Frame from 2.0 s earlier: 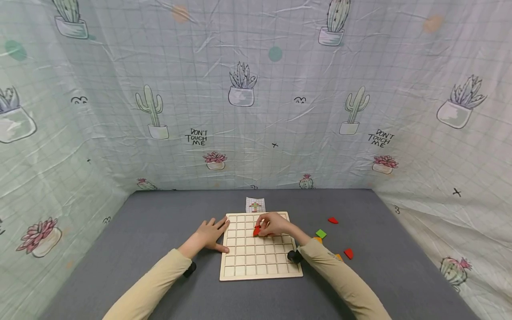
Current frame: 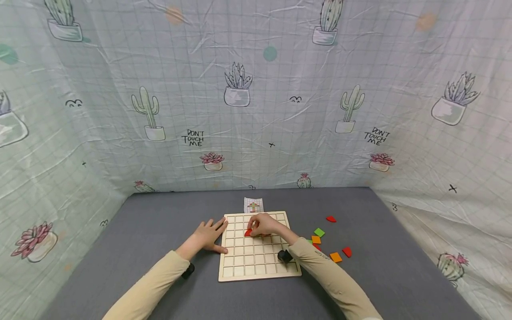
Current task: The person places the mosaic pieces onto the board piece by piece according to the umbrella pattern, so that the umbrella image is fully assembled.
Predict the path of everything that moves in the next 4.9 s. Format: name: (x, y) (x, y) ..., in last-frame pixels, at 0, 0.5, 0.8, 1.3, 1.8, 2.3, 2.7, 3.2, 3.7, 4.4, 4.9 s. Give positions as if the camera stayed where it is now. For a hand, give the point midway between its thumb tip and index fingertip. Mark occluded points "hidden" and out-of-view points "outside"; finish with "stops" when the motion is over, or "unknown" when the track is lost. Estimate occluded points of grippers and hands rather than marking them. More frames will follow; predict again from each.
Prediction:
right hand: (248, 234) (248, 233) (250, 232) (260, 232) (277, 235) (297, 238) (312, 238) (316, 241) (317, 242) (317, 240) (312, 236)

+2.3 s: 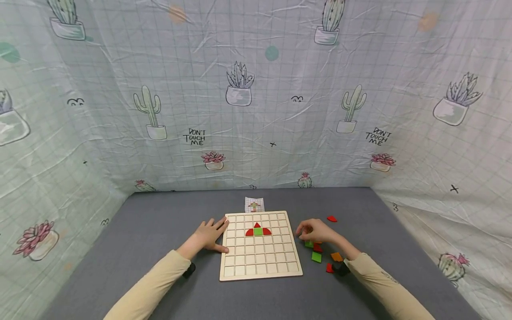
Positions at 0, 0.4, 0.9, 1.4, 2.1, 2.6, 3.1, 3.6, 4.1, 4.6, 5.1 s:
orange square tile: (317, 239) (317, 239) (317, 239) (317, 239) (317, 237) (311, 234) (298, 232) (287, 234) (274, 237) (266, 238) (261, 240)
right hand: (298, 238) (313, 237) (317, 241) (318, 242) (318, 239) (313, 236) (299, 235) (287, 237) (275, 239) (265, 241) (261, 242)

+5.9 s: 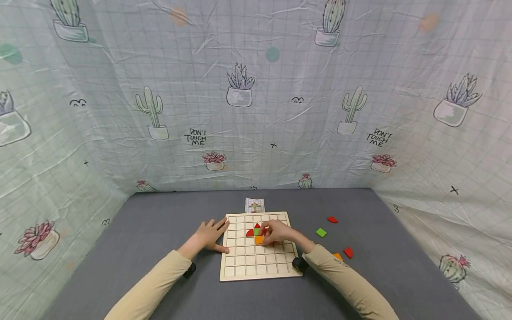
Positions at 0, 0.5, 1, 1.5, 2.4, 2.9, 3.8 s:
right hand: (260, 241) (261, 241) (261, 240) (275, 233) (312, 231) (321, 231) (320, 232)

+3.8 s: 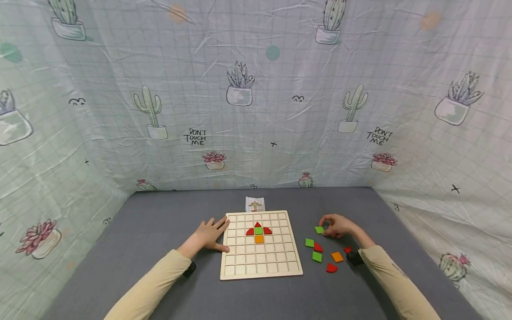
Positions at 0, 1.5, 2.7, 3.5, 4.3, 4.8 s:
green square tile: (319, 229) (312, 227) (284, 233) (273, 237) (269, 239) (269, 239)
right hand: (320, 231) (314, 230) (286, 235) (275, 240) stops

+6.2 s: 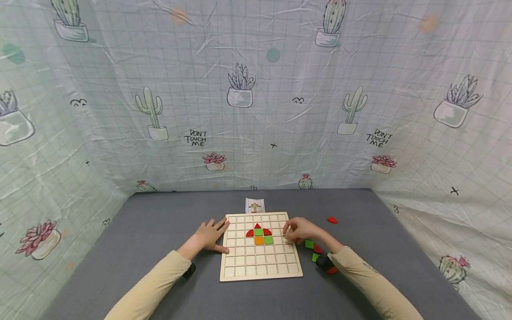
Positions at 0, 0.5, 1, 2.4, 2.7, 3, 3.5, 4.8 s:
green square tile: (309, 244) (309, 244) (309, 244) (309, 236) (308, 235) (309, 234) (302, 232) (270, 236)
right hand: (283, 237) (298, 239) (312, 242) (311, 239) (311, 238) (311, 237) (304, 234) (271, 240)

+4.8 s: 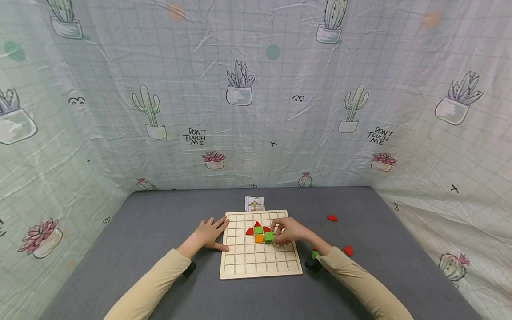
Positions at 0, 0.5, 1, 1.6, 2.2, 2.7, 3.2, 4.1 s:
green square tile: (270, 236) (259, 238) (252, 238) stops
right hand: (271, 239) (261, 240) (254, 241) (252, 241) (252, 241) (253, 240) (268, 236) (296, 239)

